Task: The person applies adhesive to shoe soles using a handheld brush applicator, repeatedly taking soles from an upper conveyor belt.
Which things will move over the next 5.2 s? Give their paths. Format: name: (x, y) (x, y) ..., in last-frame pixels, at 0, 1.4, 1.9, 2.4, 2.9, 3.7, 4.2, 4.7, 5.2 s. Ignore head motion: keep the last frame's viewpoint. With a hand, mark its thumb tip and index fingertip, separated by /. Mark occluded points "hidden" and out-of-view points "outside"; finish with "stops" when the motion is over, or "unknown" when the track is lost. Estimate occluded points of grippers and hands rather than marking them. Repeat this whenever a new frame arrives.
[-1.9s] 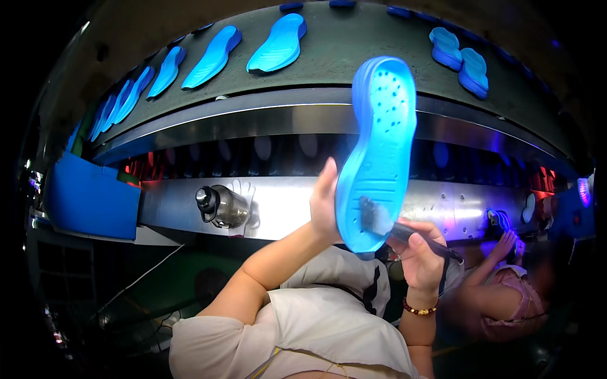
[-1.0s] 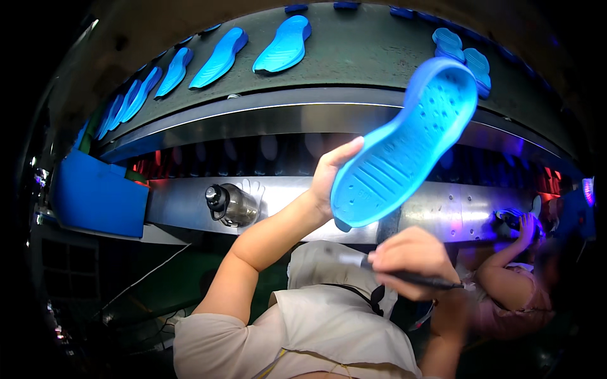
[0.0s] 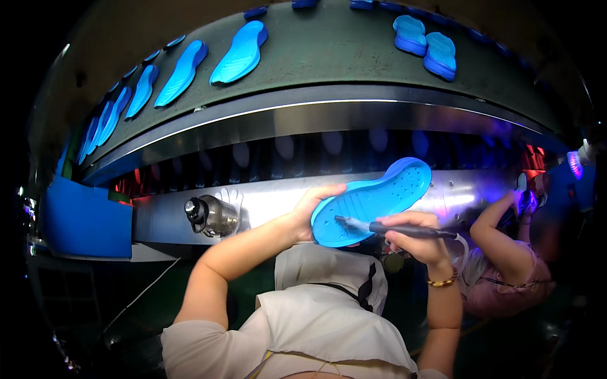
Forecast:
black-handled adhesive brush: (396, 228) (436, 208) (430, 206) (443, 218) (446, 221) (397, 240) (409, 222) (416, 215) (424, 241)
blue shoe sole: (372, 204) hidden hidden (314, 35) stops
blue shoe sole: hidden hidden hidden (398, 63) (360, 159) (351, 203) (371, 202) (377, 189) (347, 158)
left hand: (344, 185)/(368, 198) (468, 67)/(458, 51) (428, 68)/(425, 54) (373, 92)/(369, 74) (313, 178)/(367, 177) (316, 176)/(369, 188) (329, 173)/(381, 181) (332, 164)/(387, 171) (293, 161)/(371, 137)
right hand: (392, 229)/(387, 218) (437, 208)/(434, 202) (432, 202)/(426, 197) (434, 210)/(429, 204) (449, 231)/(449, 214) (390, 245)/(387, 235) (396, 228)/(393, 213) (412, 218)/(411, 205) (408, 244)/(410, 232)

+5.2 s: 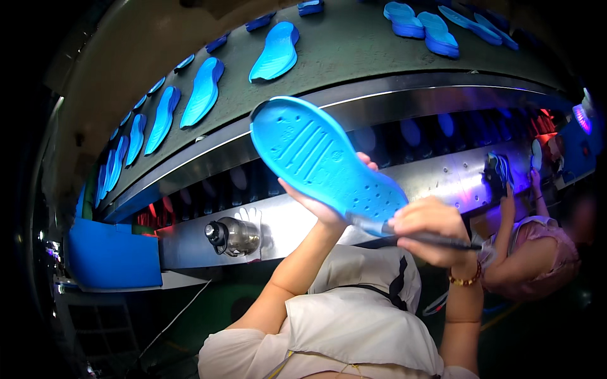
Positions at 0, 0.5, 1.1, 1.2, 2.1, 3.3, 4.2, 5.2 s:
black-handled adhesive brush: (417, 236) (422, 220) (416, 234) (409, 241) (427, 254) (417, 246) (396, 228) (414, 241)
blue shoe sole: (327, 166) (329, 149) (407, 158) (413, 172) (372, 206) (337, 171) (364, 127) (388, 205)
left hand: (278, 179)/(346, 140) (270, 160)/(344, 127) (361, 177)/(390, 168) (373, 177)/(398, 177) (330, 177)/(352, 189) (277, 149)/(339, 131) (320, 156)/(354, 140) (379, 182)/(385, 198)
right hand: (401, 242)/(399, 230) (411, 232)/(412, 217) (409, 244)/(406, 229) (400, 248)/(396, 237) (423, 263)/(421, 248) (412, 253)/(407, 239) (391, 234)/(389, 219) (409, 249)/(400, 240)

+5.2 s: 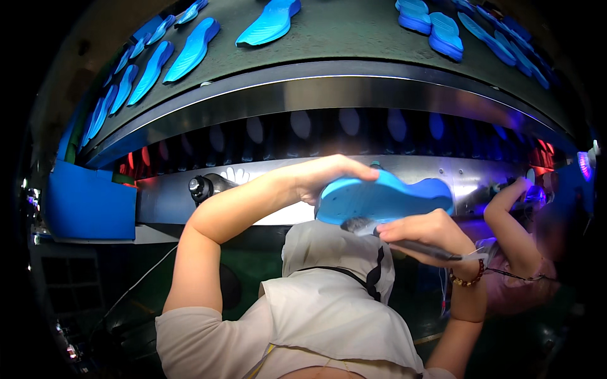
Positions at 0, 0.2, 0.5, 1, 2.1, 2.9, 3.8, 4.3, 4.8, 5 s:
black-handled adhesive brush: (403, 242) (420, 228) (414, 218) (420, 228) (435, 221) (433, 189) (401, 192) (411, 186) (420, 198) (421, 205)
blue shoe sole: (384, 199) (378, 199) (384, 186) (397, 130) (328, 18) stops
blue shoe sole: (414, 14) (414, 14) (414, 14) (414, 14) (423, 30) (390, 179) (375, 183) (356, 138) (339, 116) (342, 107)
left hand: (381, 174)/(380, 190) (367, 169)/(371, 186) (358, 162)/(375, 176) (341, 117)/(367, 125) (426, 48)/(414, 41) (355, 150)/(398, 171) (334, 147)/(388, 161) (297, 130)/(372, 126) (276, 111)/(351, 98) (277, 97)/(358, 90)
right hand: (396, 247)/(389, 238) (411, 233)/(403, 224) (408, 228)/(401, 210) (418, 231)/(414, 216) (440, 221)/(435, 212) (437, 193)/(434, 181) (391, 198)/(391, 184) (401, 198)/(402, 183) (409, 207)/(413, 190) (414, 215)/(413, 200)

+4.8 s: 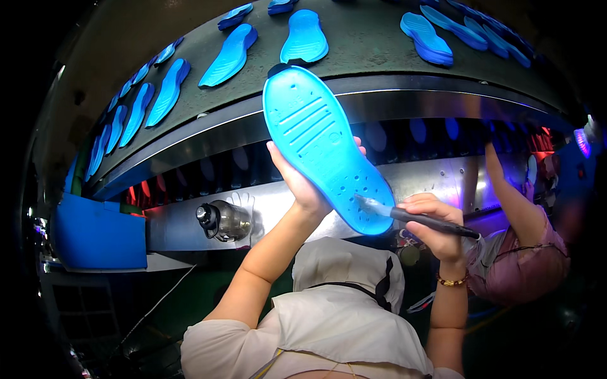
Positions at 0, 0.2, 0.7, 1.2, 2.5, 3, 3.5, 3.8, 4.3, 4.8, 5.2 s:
black-handled adhesive brush: (415, 218) (416, 226) (400, 231) (431, 239) (390, 246) (398, 226) (398, 225) (385, 239) (383, 269) (408, 257) (423, 235)
blue shoe sole: (325, 150) (327, 143) (392, 144) (379, 202) (329, 176) (315, 155) (349, 118) (340, 113) (359, 126) (365, 215) (369, 198)
left hand: (265, 147)/(338, 123) (264, 134)/(343, 116) (341, 160)/(382, 159) (361, 179)/(379, 198) (282, 152)/(347, 139) (262, 131)/(332, 117) (320, 162)/(364, 148) (303, 145)/(343, 131) (318, 135)/(358, 136) (369, 199)/(370, 207) (353, 182)/(366, 198)
right hand: (405, 228)/(407, 211) (409, 236)/(408, 222) (393, 237)/(391, 221) (423, 246)/(417, 238) (375, 250)/(371, 238) (389, 235)/(388, 221) (396, 233)/(397, 214) (379, 247)/(379, 229) (377, 275)/(370, 264) (402, 261)/(392, 255) (413, 243)/(405, 231)

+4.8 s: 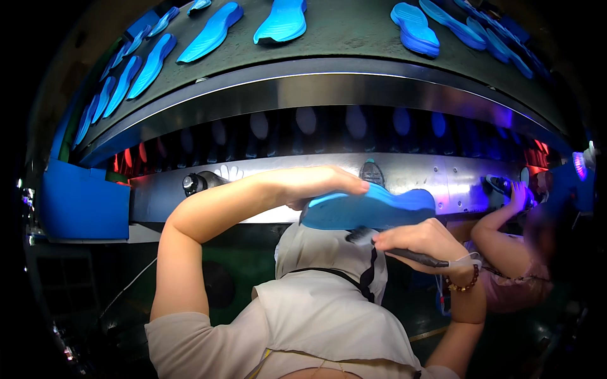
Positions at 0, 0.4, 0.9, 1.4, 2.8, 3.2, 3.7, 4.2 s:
black-handled adhesive brush: (400, 251) (417, 230) (402, 221) (429, 229) (389, 209) (413, 181) (425, 192) (425, 224)
blue shoe sole: (368, 208) (373, 189) (385, 152) (378, 4) stops
blue shoe sole: (415, 29) (415, 29) (415, 29) (415, 29) (360, 163) (382, 186) (375, 153) (364, 126)
left hand: (369, 188)/(367, 194) (353, 168)/(362, 184) (341, 140)/(366, 150) (422, 42)/(418, 36) (328, 142)/(375, 155) (347, 149)/(400, 170) (329, 124)/(396, 143) (306, 106)/(378, 111)
right hand: (394, 254)/(385, 246) (406, 236)/(399, 223) (407, 223)/(403, 211) (433, 234)/(426, 220) (378, 206)/(380, 195) (404, 183)/(404, 170) (415, 196)/(415, 183) (415, 232)/(416, 219)

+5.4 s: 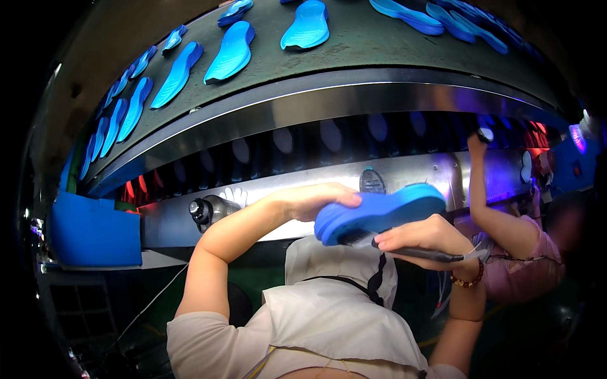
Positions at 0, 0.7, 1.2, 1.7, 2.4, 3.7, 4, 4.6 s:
black-handled adhesive brush: (403, 249) (422, 257) (386, 263) (396, 227) (396, 213) (415, 234) (430, 228) (415, 191)
blue shoe sole: (379, 214) (352, 200) (338, 178) (332, 162) (365, 118) (393, 194) (384, 193) (398, 164)
left hand: (358, 200)/(370, 208) (302, 159)/(324, 176) (292, 146)/(347, 145) (277, 131)/(342, 124) (325, 134)/(361, 127) (385, 173)/(386, 186) (377, 175)/(377, 187) (365, 153)/(385, 161)
right hand: (395, 257)/(389, 248) (413, 264)/(413, 249) (377, 260)/(376, 255) (390, 237)/(389, 226) (387, 219)/(388, 203) (412, 235)/(404, 229) (426, 230)/(418, 223) (411, 195)/(405, 185)

